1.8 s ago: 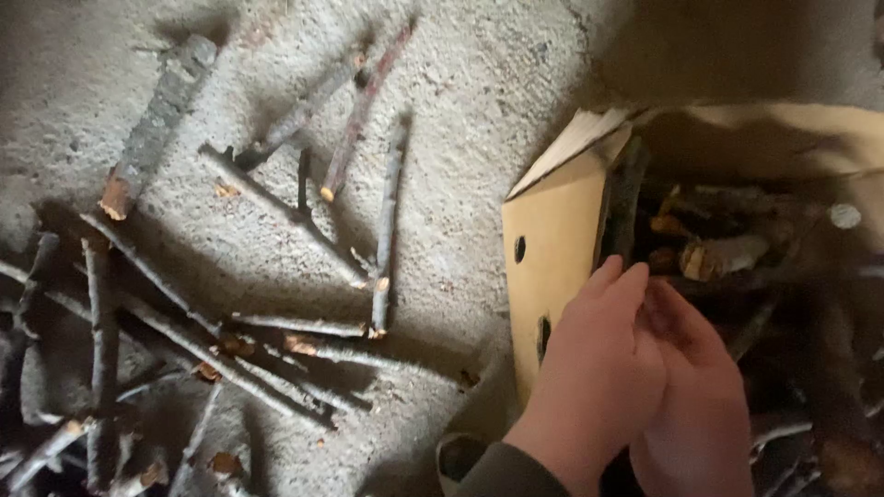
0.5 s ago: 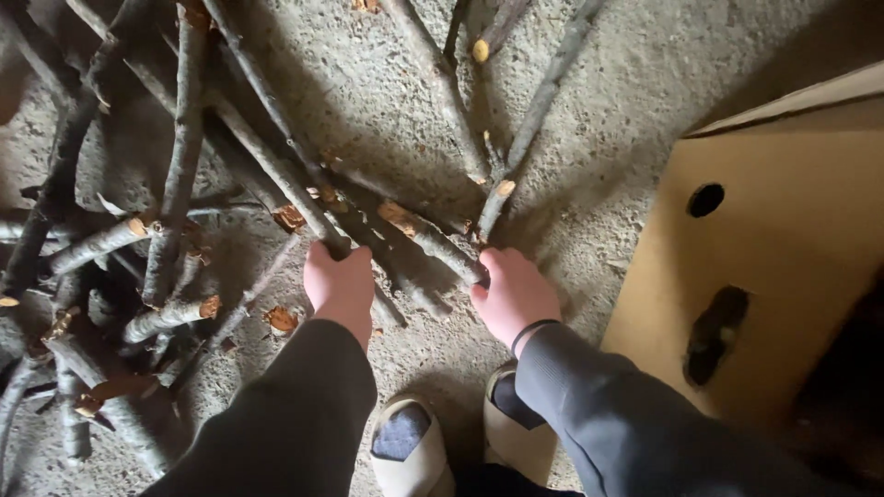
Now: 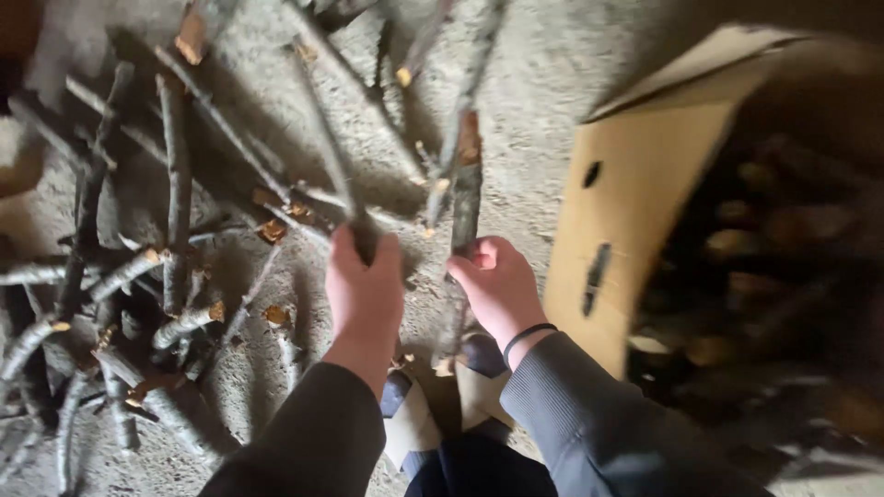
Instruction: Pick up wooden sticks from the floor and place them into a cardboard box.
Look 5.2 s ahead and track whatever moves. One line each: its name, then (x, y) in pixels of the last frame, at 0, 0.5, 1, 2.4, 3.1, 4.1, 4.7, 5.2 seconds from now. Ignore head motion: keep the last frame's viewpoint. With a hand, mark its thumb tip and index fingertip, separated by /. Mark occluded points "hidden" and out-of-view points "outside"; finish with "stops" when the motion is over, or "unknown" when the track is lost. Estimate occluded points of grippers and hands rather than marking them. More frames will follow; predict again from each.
straight grey stick: (331, 159) outside outside hidden hidden (761, 118) stops
grey stick with slanted orange tip: (463, 235) outside outside hidden hidden (768, 166) stops
grey-brown stick with cut tip: (301, 226) (301, 226) (301, 226) (301, 226) (319, 239) (678, 143) outside outside
short slim grey stick: (366, 211) (366, 211) (366, 211) (366, 211) (362, 214) hidden (555, 151) (555, 151)
left hand: (387, 241)/(378, 231) (795, 216)/(783, 153) (824, 181)/(832, 146) (348, 283)/(347, 276) (360, 253)/(355, 262) (609, 202)/(584, 195) (847, 213)/(795, 154) (588, 205)/(577, 202)
right hand: (443, 263)/(458, 257) (798, 193)/(777, 219) (824, 201)/(804, 202) (412, 240)/(415, 222) (385, 241)/(392, 220) (689, 250)/(688, 239) (860, 166)/(818, 204) (812, 170)/(795, 184)

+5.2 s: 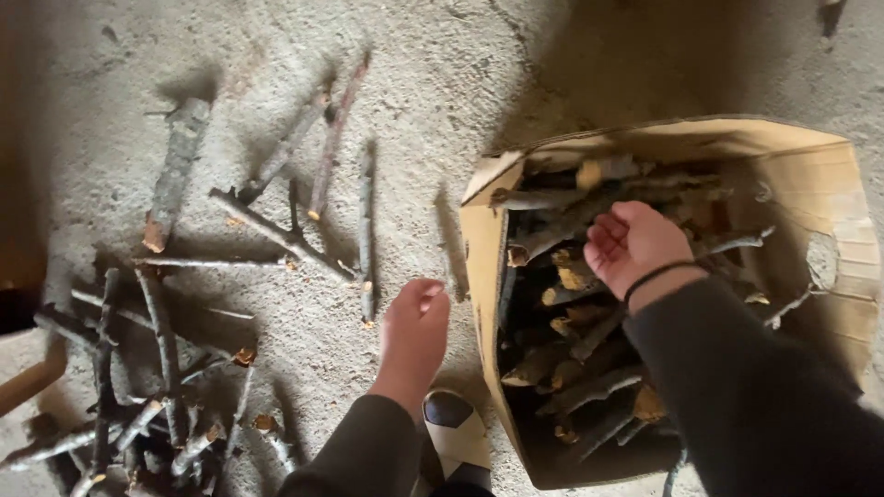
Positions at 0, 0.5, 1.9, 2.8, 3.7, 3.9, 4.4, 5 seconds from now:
forked grey branch: (283, 237) (283, 237) (288, 252) (445, 325) (650, 232) (618, 227) (646, 178) (646, 178)
slender grey stick with notched end: (367, 232) (367, 232) (377, 262) (651, 265) stops
left hand: (442, 293)/(445, 286) (361, 317)/(363, 309) (340, 295)/(333, 289) (458, 420)/(456, 412) (668, 296)/(614, 274) (578, 270)/(559, 258) (356, 414)/(356, 397) (307, 466)/(289, 460)
right hand: (618, 208)/(614, 219) (428, 277)/(430, 277) (370, 301)/(379, 297) (643, 293)/(635, 276) (724, 237)/(705, 241) (718, 245)/(700, 243) (555, 331)/(545, 319) (451, 256)/(465, 239)

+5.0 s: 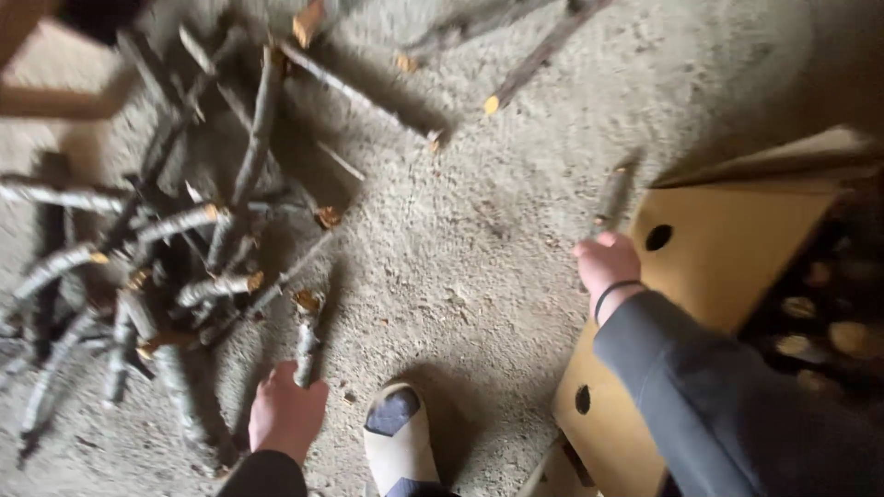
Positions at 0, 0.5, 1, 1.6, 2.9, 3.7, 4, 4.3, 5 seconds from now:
short slim grey stick: (610, 204) (613, 212) (543, 255) (851, 374) outside hidden hidden hidden hidden
short knobby stick: (307, 338) (310, 335) (350, 299) (609, 291) outside hidden hidden hidden hidden
thick brown stick with thin twig: (144, 320) (144, 320) (144, 320) (144, 320) (144, 320) (144, 320) (144, 320) (144, 320) (147, 342)
left hand: (319, 383)/(295, 365) (315, 374)/(303, 372) (350, 342)/(338, 329) (588, 352)/(578, 340) outside (605, 476)/(607, 443) (371, 443)/(368, 414) (243, 444)/(223, 418) (189, 366)/(201, 374)
right hand: (579, 248)/(595, 240) (584, 240)/(622, 232) (529, 252)/(548, 251) (728, 373)/(729, 345) outside outside (605, 448)/(595, 427) (373, 394)/(373, 377) (236, 403)/(284, 363)

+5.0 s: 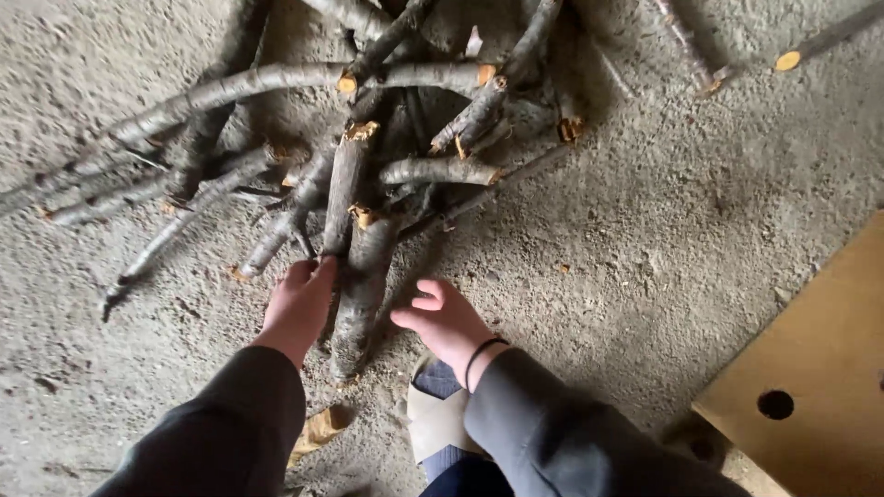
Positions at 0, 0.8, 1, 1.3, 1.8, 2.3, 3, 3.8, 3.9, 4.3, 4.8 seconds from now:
thick brown stick with thin twig: (341, 214) (387, 253) (471, 264) (646, 291) outside hidden outside outside outside outside outside
thick grey log: (360, 294) (412, 327) (494, 350) (666, 408) outside outside outside outside outside outside outside
left hand: (345, 257)/(335, 270) (390, 295)/(382, 305) (475, 348)/(436, 328) (611, 419)/(580, 371) outside unknown
right hand: (391, 312)/(425, 284) (380, 321)/(409, 289) (464, 346)/(481, 310) (635, 398)/(626, 381) outside outside outside outside outside outside outside

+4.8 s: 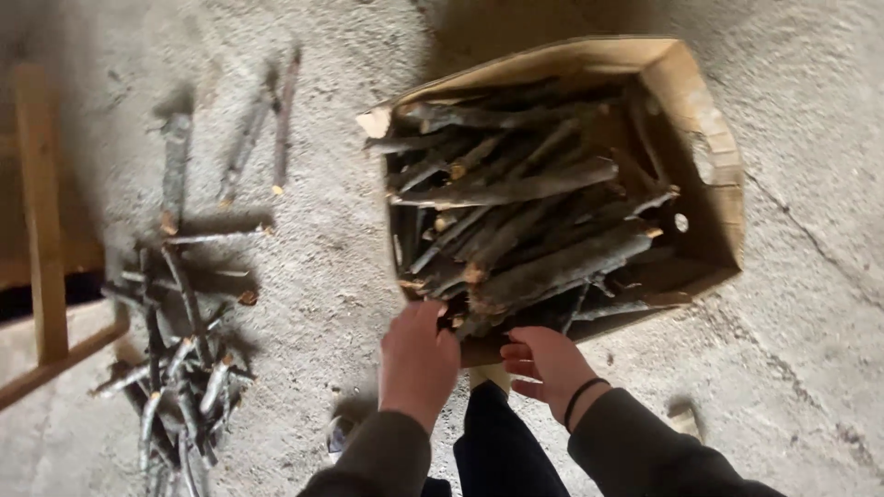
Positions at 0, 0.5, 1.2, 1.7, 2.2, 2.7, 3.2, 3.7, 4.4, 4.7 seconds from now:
pale stick with small fork: (217, 384) (217, 384) (217, 384) (216, 380) (236, 385) (245, 353) (352, 311) (545, 238) (549, 206) (549, 206)
long curved grey stick: (159, 392) (159, 392) (159, 392) (191, 366) (203, 371) (198, 390) (215, 364) (351, 300) (474, 262) (519, 265)
long dark knobbly stick: (159, 320) (159, 320) (159, 320) (159, 320) (170, 315) (163, 355) (180, 297) stops
left hand: (442, 332)/(444, 314) (307, 405)/(315, 392) (167, 436)/(169, 422) (201, 378)/(185, 372) (195, 392)/(193, 385) (202, 386)/(189, 379) (221, 354)/(224, 350) (319, 271)/(321, 271) (479, 235)/(456, 251) (504, 259)/(493, 267)
right hand: (514, 329)/(505, 335) (384, 357)/(386, 368) (254, 383)/(263, 379) (234, 352)/(258, 340) (259, 357)/(277, 345) (286, 326)/(301, 318) (434, 283)/(439, 288) (639, 183)/(633, 204) (666, 206)/(645, 212) (673, 206)/(673, 197)

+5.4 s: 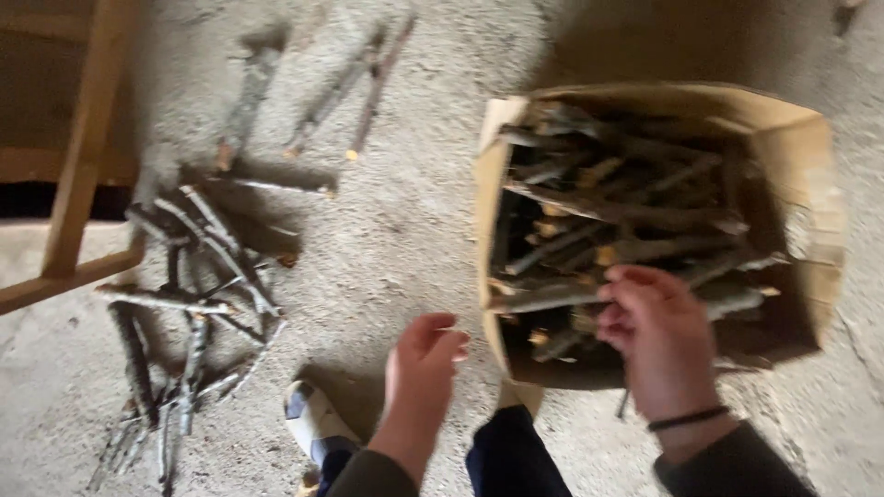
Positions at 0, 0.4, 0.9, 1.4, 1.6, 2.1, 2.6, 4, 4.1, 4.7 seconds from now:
long dark knobbly stick: (214, 251) (214, 251) (214, 251) (215, 242) (226, 248) (265, 229) (373, 167) (649, 241) (641, 236) (540, 215)
slightly bent grey stick: (225, 237) (225, 237) (225, 237) (227, 226) (243, 236) (296, 221) (436, 164) (612, 180) stops
left hand: (455, 338)/(457, 323) (265, 336)/(271, 328) (260, 285)/(259, 288) (266, 271)/(270, 282) (267, 274)/(272, 283) (304, 270)/(304, 279) (390, 226)/(390, 236) (581, 234)/(575, 223) (557, 232)/(558, 222) (261, 357)/(275, 349)
right hand: (619, 286)/(614, 273) (348, 306)/(343, 302) (283, 283)/(298, 278) (260, 275)/(272, 269) (267, 278)/(273, 271) (304, 273)/(313, 264) (417, 235)/(429, 228) (674, 235)/(662, 242) (667, 237)/(657, 241) (414, 275)/(405, 261)

